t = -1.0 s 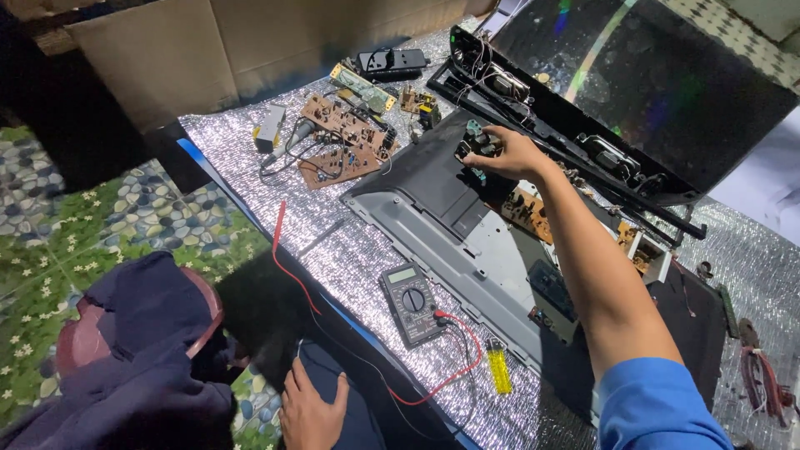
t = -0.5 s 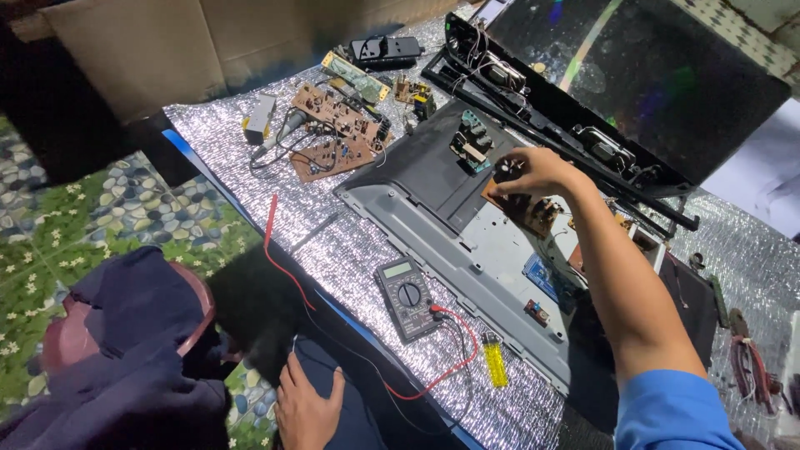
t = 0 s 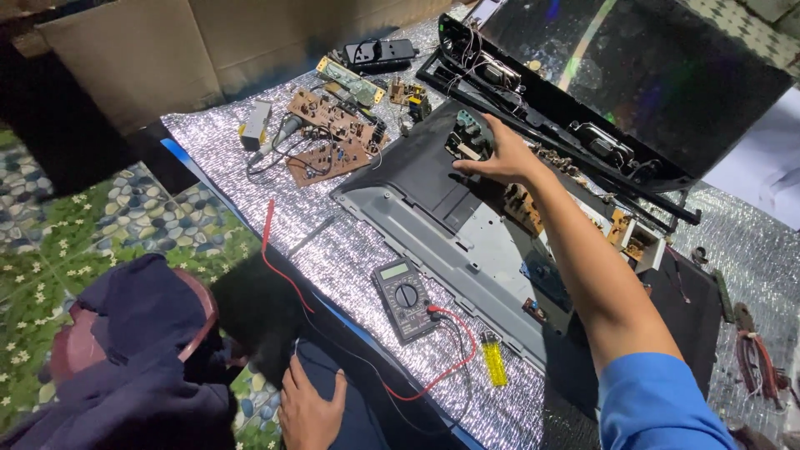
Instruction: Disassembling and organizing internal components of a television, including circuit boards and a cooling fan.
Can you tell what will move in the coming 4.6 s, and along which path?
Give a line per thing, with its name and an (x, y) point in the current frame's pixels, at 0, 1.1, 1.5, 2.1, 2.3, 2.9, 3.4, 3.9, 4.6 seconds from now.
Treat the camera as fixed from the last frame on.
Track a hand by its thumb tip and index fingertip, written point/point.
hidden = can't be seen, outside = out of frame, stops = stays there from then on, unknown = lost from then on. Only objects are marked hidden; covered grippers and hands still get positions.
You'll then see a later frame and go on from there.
long brown circuit board: (335, 120) (335, 120) (335, 120) (335, 120) (335, 120) (335, 120) (326, 111) (405, 52) (604, 107)
left hand: (340, 370)/(293, 359) (338, 370)/(292, 360) (336, 371)/(290, 362) (338, 371)/(290, 360) (338, 371)/(291, 360) (342, 370)/(297, 359) (336, 371)/(292, 361) (333, 372)/(287, 363) (323, 370)/(295, 348)
right hand: (456, 166)/(481, 113) (463, 170)/(473, 125) (465, 167)/(473, 124) (465, 165)/(476, 121) (465, 165)/(474, 121) (375, 131)/(376, 95) (348, 131)/(353, 113) (426, 63)/(422, 50) (613, 127)/(612, 114)

